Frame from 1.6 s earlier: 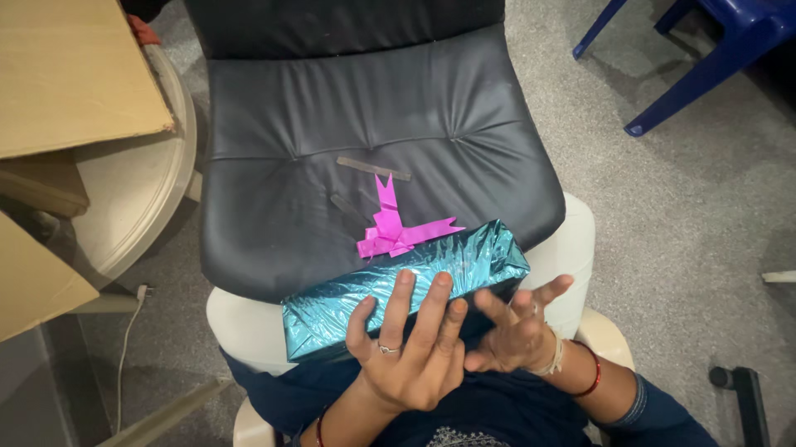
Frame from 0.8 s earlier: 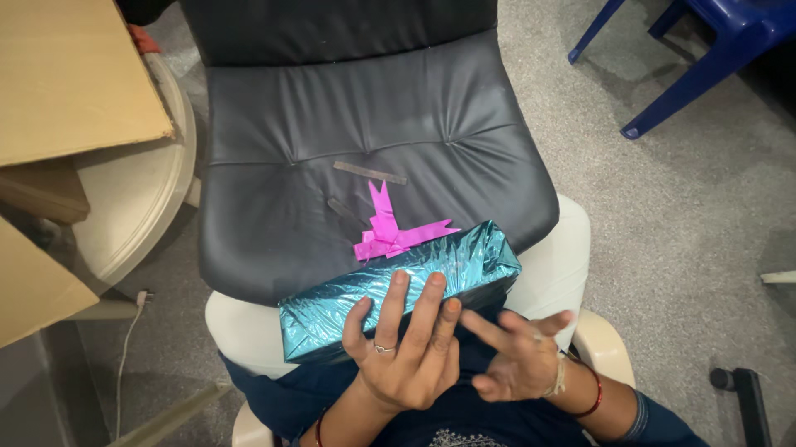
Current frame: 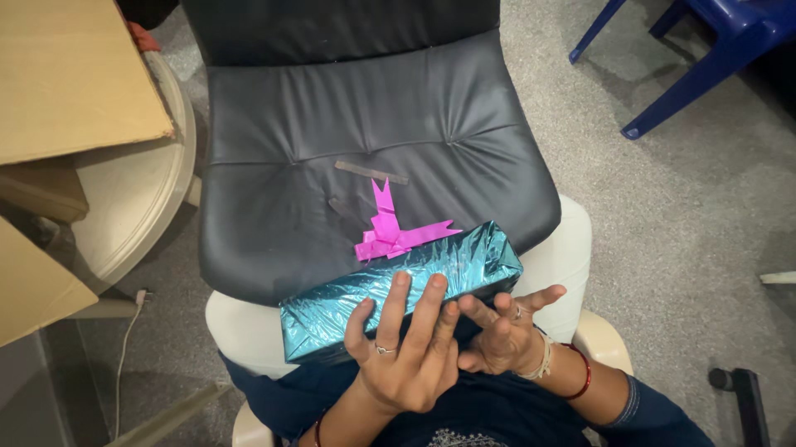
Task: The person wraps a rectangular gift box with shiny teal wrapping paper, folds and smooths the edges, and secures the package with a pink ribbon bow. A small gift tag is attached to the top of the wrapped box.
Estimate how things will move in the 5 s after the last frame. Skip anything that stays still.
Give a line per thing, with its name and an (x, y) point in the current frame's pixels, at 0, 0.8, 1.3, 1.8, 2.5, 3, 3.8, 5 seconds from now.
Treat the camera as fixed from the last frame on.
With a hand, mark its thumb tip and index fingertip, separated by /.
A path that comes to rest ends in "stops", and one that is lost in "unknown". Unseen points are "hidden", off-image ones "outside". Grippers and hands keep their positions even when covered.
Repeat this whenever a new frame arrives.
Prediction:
teal foil-wrapped gift box: (398, 293) (397, 296) (398, 296) (398, 295) (404, 291) (418, 293) (471, 208) (462, 229)
left hand: (441, 327)/(448, 290) (443, 333)/(445, 294) (440, 326)/(444, 294) (440, 327)/(445, 290) (450, 324)/(451, 291) (441, 423)/(444, 404) outside outside
right hand: (463, 360)/(506, 321) (463, 338)/(474, 300) (484, 334)/(496, 324) (457, 305)/(468, 288) (463, 301)/(472, 280) (466, 293)/(479, 268) (573, 204)/(571, 198) (547, 202)/(549, 193)

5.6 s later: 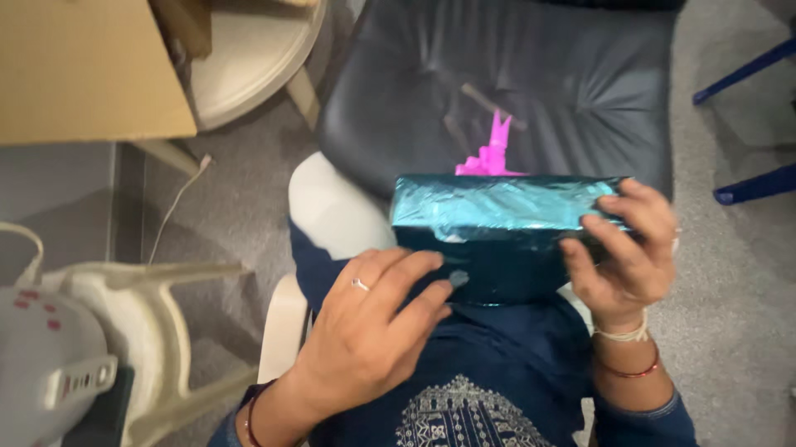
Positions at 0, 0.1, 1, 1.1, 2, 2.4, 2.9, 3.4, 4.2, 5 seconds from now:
teal foil-wrapped gift box: (512, 233) (509, 233) (517, 226) (515, 226) (521, 230) (533, 237) (548, 234) (541, 226) stops
small piece of clear tape: (459, 278) (483, 268) (463, 290) (456, 292) (547, 315) (674, 247) (686, 159) (646, 167) (558, 169) (519, 163)
left hand: (434, 314)/(440, 287) (447, 296)/(459, 274) (443, 307)/(441, 288) (442, 303)/(443, 291) (456, 260)/(410, 197) (468, 269)/(449, 206) (498, 160)/(490, 131) (502, 174)/(507, 138) (488, 180)/(507, 155) (500, 182)/(508, 152)
right hand: (557, 234)/(586, 214) (554, 237)/(582, 219) (459, 302)/(487, 272) (462, 299)/(481, 277) (566, 309)/(586, 309) (687, 251)/(680, 250) (699, 163)/(700, 155) (653, 173)/(655, 168) (560, 176)/(564, 156) (520, 177)/(530, 153)

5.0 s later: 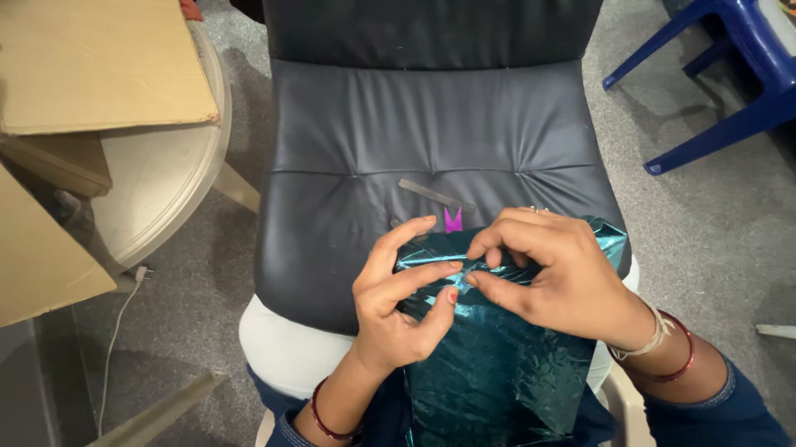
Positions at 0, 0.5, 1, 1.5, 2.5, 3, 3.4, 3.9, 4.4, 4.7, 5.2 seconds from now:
left hand: (453, 291)/(453, 262) (459, 288)/(453, 263) (454, 292)/(451, 263) (454, 288)/(452, 263) (454, 284)/(419, 231) (455, 287)/(423, 224) (456, 287)/(425, 224) (452, 296)/(425, 223) (460, 279)/(421, 221) (458, 281)/(418, 223) (426, 323)/(372, 232)
right hand: (472, 281)/(476, 257) (471, 280)/(473, 256) (473, 287)/(465, 266) (470, 279)/(471, 264) (469, 249)/(457, 238) (459, 275)/(455, 241) (465, 251)/(452, 239) (465, 238)/(457, 219) (452, 267)/(448, 218) (450, 272)/(442, 213) (599, 238)/(598, 190)

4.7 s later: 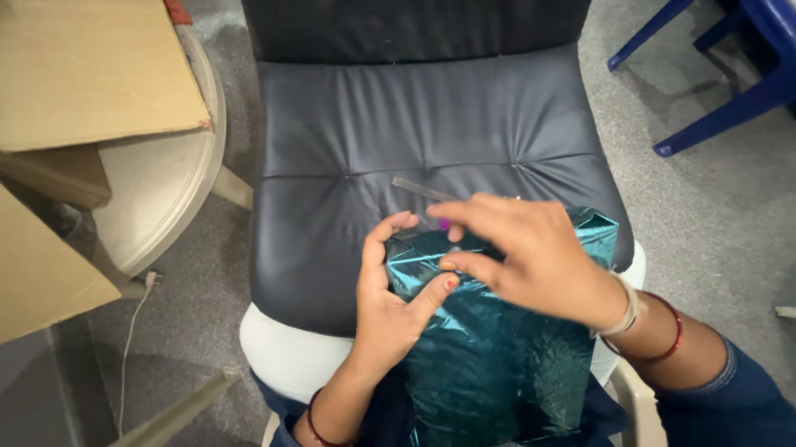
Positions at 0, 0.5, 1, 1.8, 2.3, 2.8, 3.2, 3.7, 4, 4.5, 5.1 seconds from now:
teal foil-wrapped gift box: (500, 333) (502, 344) (500, 352) (539, 420) outside hidden (626, 323) (554, 273) (530, 263) (474, 227) (449, 194)
pink ribbon bow: (444, 223) (444, 223) (444, 223) hidden hidden hidden outside (696, 258) (666, 278) (605, 289) (559, 318)
small piece of clear tape: (458, 259) (455, 261) (446, 274) (462, 276) (485, 261) (424, 182) hidden hidden hidden hidden hidden
left hand: (454, 277)/(412, 217) (422, 320)/(366, 228) (411, 359)/(369, 283) (401, 378)/(376, 305) (389, 380)/(310, 329) (382, 257)/(356, 149) (271, 140)/(335, 121) (351, 212)/(370, 186) (347, 196)/(367, 188) (344, 136)/(353, 143) (354, 84)/(345, 78)
right hand: (444, 269)/(433, 209) (596, 231)/(596, 180) (585, 349)/(583, 267) (618, 368)/(603, 295) (570, 431)/(544, 295) outside (596, 347)/(598, 369) (503, 351)/(488, 350) (479, 352)/(460, 340) (533, 390)/(519, 368) (619, 343)/(579, 316)

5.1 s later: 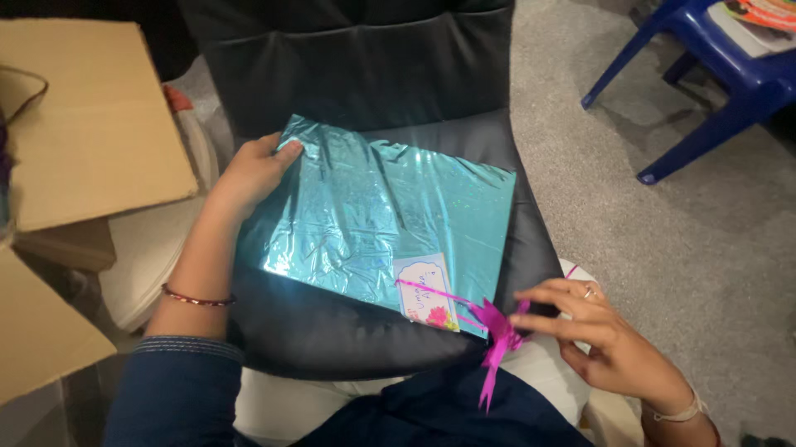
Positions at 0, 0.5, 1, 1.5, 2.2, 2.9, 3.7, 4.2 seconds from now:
teal foil-wrapped gift box: (386, 226) (351, 215) (351, 215) (351, 215) (358, 226) (378, 235) (408, 222) (427, 242)
pink ribbon bow: (500, 330) (510, 366) (443, 307) (343, 195) (288, 112) (322, 210) (392, 246) (392, 246)
black leather swivel chair: (386, 130) (386, 130) (386, 130) (386, 130) (386, 130) (386, 130) (335, 147) (332, 156)
left hand: (300, 145)/(299, 141) (319, 184)/(284, 144) (356, 294)/(337, 250) (354, 253)/(303, 202) (242, 246)/(208, 230) (268, 256)/(247, 244) (296, 304)/(285, 287) (378, 402)/(341, 371)
right hand: (564, 350)/(515, 326) (570, 362)/(532, 361) (494, 289)/(487, 276) (409, 193)/(405, 188) (369, 114)/(368, 117) (370, 204)/(364, 176) (536, 216)/(528, 189) (557, 183)/(529, 148)

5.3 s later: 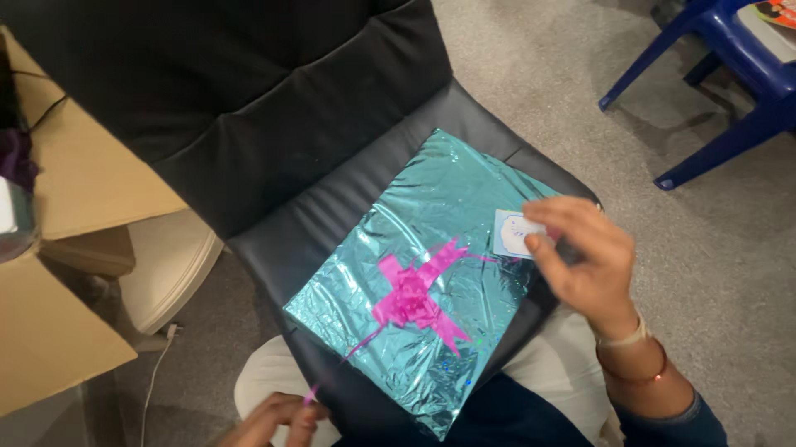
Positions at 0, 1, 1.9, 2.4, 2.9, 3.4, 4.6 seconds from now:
pink ribbon bow: (409, 296) (354, 317) (418, 294) (469, 266) (484, 281) (451, 240) (459, 280)
left hand: (311, 402)/(313, 409) (217, 365)/(214, 368) (371, 331)/(361, 282) (426, 287)/(427, 251) (441, 294)/(453, 256) (429, 322)/(436, 293) (405, 369)/(392, 354)
right hand: (528, 235)/(533, 217) (481, 344)/(481, 334) (534, 324)/(537, 318) (547, 313)/(554, 304) (511, 300)/(511, 253) (464, 256)/(451, 211) (473, 295)/(462, 247)

